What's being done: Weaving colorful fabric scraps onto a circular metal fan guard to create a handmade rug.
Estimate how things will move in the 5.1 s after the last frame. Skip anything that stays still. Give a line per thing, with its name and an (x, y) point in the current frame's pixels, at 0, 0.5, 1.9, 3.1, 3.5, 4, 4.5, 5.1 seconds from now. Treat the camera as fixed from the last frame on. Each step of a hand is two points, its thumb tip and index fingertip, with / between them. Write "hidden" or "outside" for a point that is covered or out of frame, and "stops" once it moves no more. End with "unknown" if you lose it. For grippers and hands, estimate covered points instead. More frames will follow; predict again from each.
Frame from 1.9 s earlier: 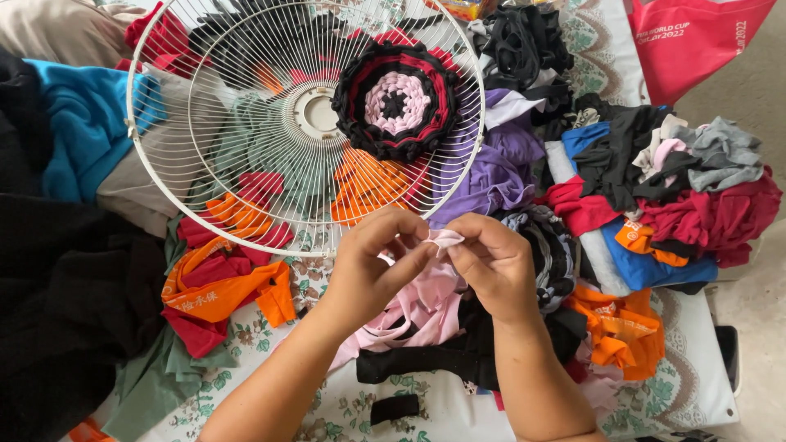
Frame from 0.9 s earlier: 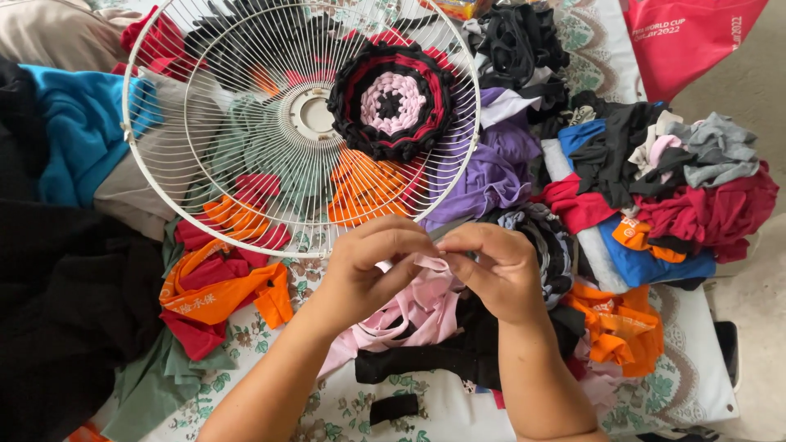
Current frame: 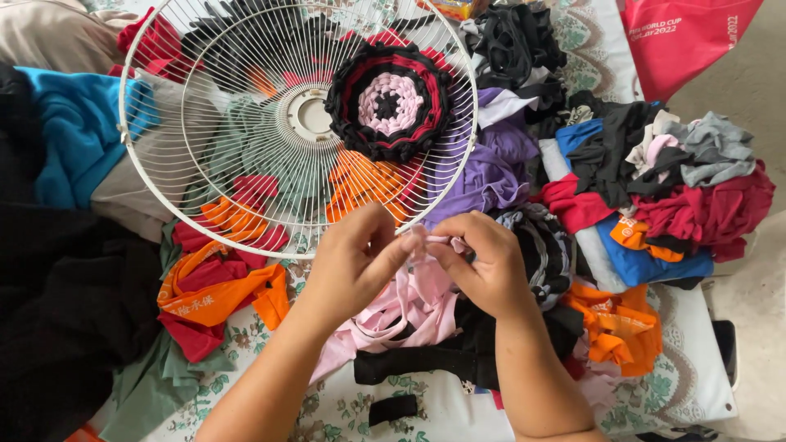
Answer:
orange-handled scissors: hidden hidden hidden hidden (419, 215) (387, 219) (333, 190) (333, 190)
long knotted pink fabric strip: (420, 268) (426, 259) (416, 270) (390, 306) (367, 292) (387, 290) (404, 265) (407, 277)
left hand: (414, 240)/(393, 244) (420, 239)/(406, 256) (410, 245)/(395, 259) (407, 263)/(399, 274) (343, 283)/(334, 304) (376, 273)/(353, 282) (372, 236)/(369, 264) (408, 237)/(396, 247)
right hand: (426, 248)/(430, 236) (478, 215)/(468, 228) (433, 251)/(434, 256) (402, 268)/(413, 270) (461, 213)/(461, 206) (428, 235)/(419, 210) (504, 229)/(502, 243) (408, 266)/(414, 265)

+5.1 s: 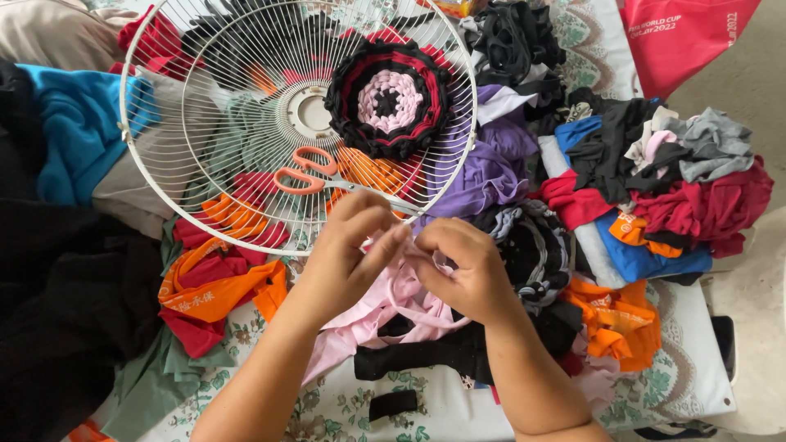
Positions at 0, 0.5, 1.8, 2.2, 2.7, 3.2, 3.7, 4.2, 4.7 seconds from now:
long knotted pink fabric strip: (405, 270) (414, 263) (423, 238) (424, 237) (411, 255) (419, 260) stops
left hand: (406, 229)/(394, 240) (412, 240)/(415, 240) (355, 193)/(362, 204) (422, 231)/(412, 227) (407, 226)/(409, 243) (425, 235)/(412, 247) (427, 242)/(426, 249) (421, 245)/(415, 237) (403, 241)/(406, 245)
right hand: (406, 259)/(412, 258) (430, 254)/(427, 259) (513, 259)/(497, 254) (421, 252)/(451, 203) (410, 259)/(413, 256) (405, 265)/(432, 244) (425, 248)/(423, 244) (434, 247)/(426, 237) (434, 255)/(425, 264)

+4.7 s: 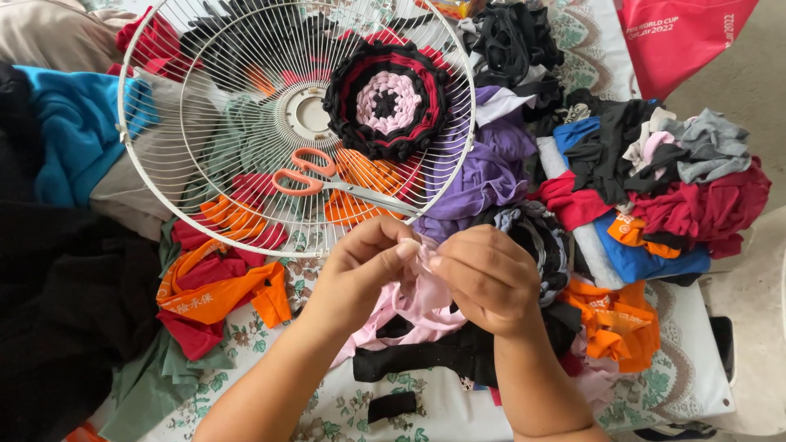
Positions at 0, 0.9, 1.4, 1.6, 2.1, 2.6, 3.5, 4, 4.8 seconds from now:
long knotted pink fabric strip: (422, 268) (443, 262) (433, 262) (432, 263) (422, 268) (375, 221) (475, 286) (445, 245) (426, 272)
left hand: (407, 243)/(409, 247) (430, 261)/(411, 271) (421, 262)/(421, 243) (413, 257)/(425, 243) (386, 278)/(382, 269) (222, 225)/(217, 224) (451, 377)/(434, 363) (384, 277)/(385, 260) (402, 204)/(416, 182)
right hand: (439, 259)/(429, 267) (484, 238)/(479, 243) (441, 259)/(443, 239) (440, 261)/(433, 246) (450, 277)/(465, 274) (506, 240)/(500, 220) (519, 181)/(535, 195) (520, 175)/(537, 184) (455, 283)/(423, 209)

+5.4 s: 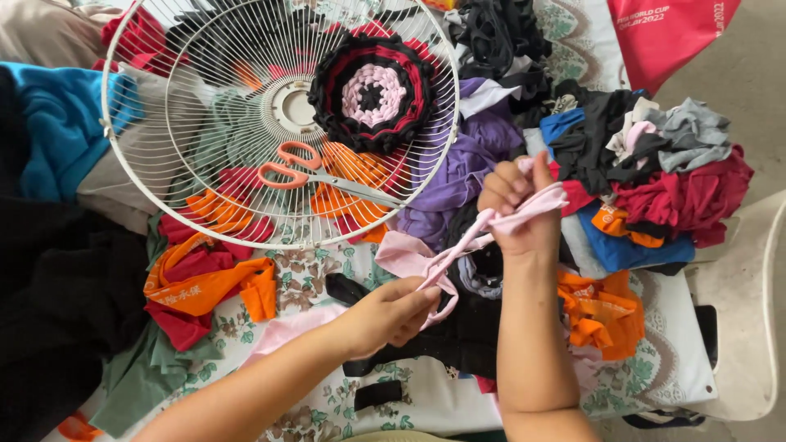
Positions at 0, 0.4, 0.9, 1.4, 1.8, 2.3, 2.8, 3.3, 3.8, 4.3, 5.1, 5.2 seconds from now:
long knotted pink fabric strip: (461, 248) (458, 252) (403, 240) (447, 257) (440, 258) (418, 244) (440, 263) (421, 264) (403, 241) (432, 250) (425, 266) (416, 243)
left hand: (431, 289)/(432, 310) (399, 313)/(398, 332) (378, 220)/(403, 239) (422, 295)/(431, 317) (399, 305)/(405, 327) (359, 284)/(345, 314) (437, 285)/(448, 315) (347, 312)/(344, 345) (331, 235)/(352, 255) (426, 276)/(443, 296) (353, 341)/(351, 361) (342, 286)/(350, 305)
right hand: (548, 152)/(533, 170) (587, 158)/(562, 190) (453, 254)/(422, 255) (520, 165)/(509, 187) (538, 158)/(529, 184) (460, 186)/(464, 195) (480, 224)/(453, 238) (542, 155)/(531, 182) (462, 218)/(408, 214) (482, 181)/(442, 200) (538, 156)/(526, 191) (460, 214)/(425, 225)

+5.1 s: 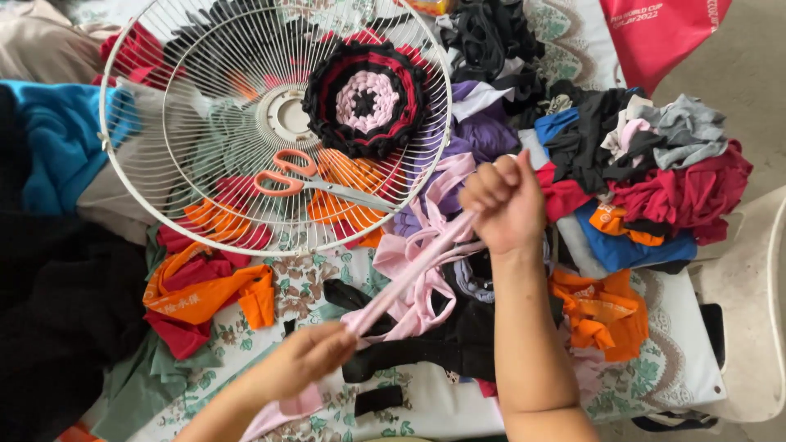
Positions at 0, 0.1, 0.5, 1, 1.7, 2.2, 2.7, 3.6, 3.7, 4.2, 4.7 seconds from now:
long knotted pink fabric strip: (418, 264) (408, 241) (397, 233) (426, 257) (394, 223) (448, 248) (450, 248) (435, 217) (435, 214) (405, 241) (408, 243)
left hand: (348, 341)/(347, 361) (336, 286)/(344, 305) (399, 251)/(406, 269) (384, 314)/(393, 333) (342, 233)/(365, 250) (407, 302)/(420, 304) (374, 355)/(360, 367) (217, 214)/(236, 204) (249, 220)/(260, 212) (325, 232)/(337, 237) (255, 262)/(258, 238)
right hand: (526, 150)/(516, 185) (449, 209)/(415, 222) (410, 220)/(396, 250) (510, 155)/(496, 184) (430, 202)/(438, 235) (531, 152)/(506, 158) (567, 150)/(548, 181) (397, 263)/(391, 243) (394, 263)/(393, 260) (431, 238)/(427, 209) (445, 250)/(440, 191)

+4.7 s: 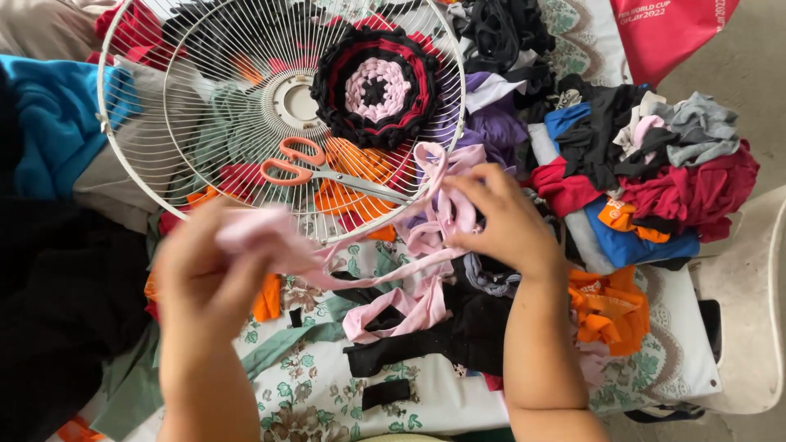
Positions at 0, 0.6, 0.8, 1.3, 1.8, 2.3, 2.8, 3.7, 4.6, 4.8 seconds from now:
long knotted pink fabric strip: (418, 233) (374, 254) (303, 279) (327, 286) (287, 295) stops
short pink fabric strip: (388, 313) (388, 313) (385, 318) (443, 258) (378, 218) (425, 269) (410, 255) (407, 252) (385, 246) (388, 245)
left hand: (268, 251)/(272, 227) (360, 275)/(352, 270) (290, 323)/(306, 297) (350, 306)/(348, 252) (291, 219)/(303, 222) (425, 292)/(417, 247) (425, 284)/(398, 268) (394, 227)/(399, 237) (383, 216)/(384, 212) (391, 224)/(385, 215)
right hand: (451, 241)/(447, 182) (417, 261)/(403, 235) (401, 304)/(383, 289) (463, 219)/(461, 204) (459, 225)/(449, 216) (426, 256)/(423, 243) (418, 246)/(418, 246) (429, 222)/(434, 253) (433, 211)/(425, 222) (411, 231)/(402, 217)

